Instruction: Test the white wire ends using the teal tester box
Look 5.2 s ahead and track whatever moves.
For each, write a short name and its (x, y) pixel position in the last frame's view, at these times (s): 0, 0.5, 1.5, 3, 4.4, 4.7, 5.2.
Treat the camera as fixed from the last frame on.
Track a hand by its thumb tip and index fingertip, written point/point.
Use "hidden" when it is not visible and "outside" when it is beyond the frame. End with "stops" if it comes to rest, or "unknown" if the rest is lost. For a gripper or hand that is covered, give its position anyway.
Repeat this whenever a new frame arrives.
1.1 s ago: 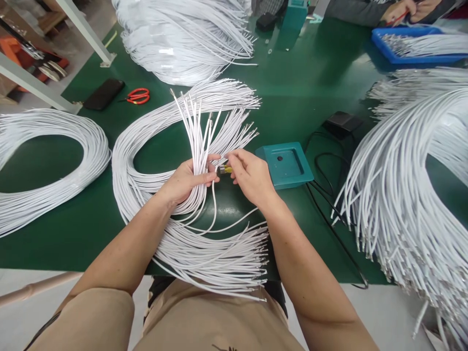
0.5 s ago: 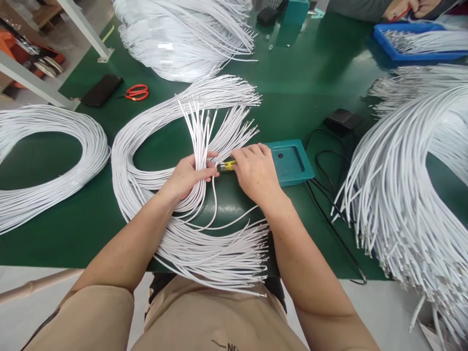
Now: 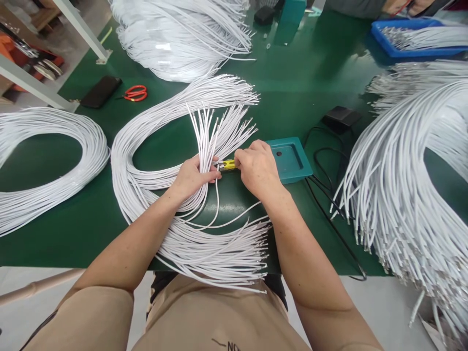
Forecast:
left hand: (221, 174)/(217, 161) (221, 174)/(218, 162) (218, 171)/(217, 158) (216, 179)/(203, 168) (219, 175)/(220, 160) stops
right hand: (244, 161)/(237, 165) (258, 148)/(260, 140) (209, 187)/(212, 193) (217, 164)/(218, 170) (219, 166)/(221, 168) (218, 160)/(219, 166) (219, 165)/(217, 168)

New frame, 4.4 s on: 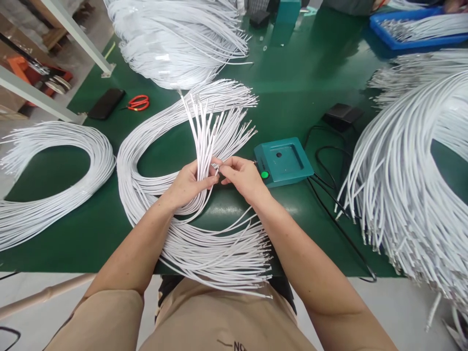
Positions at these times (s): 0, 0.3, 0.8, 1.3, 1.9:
right hand: (219, 170)/(221, 172) (218, 164)/(219, 170) (219, 169)/(217, 172) (243, 165)/(236, 167) (252, 152)/(253, 143)

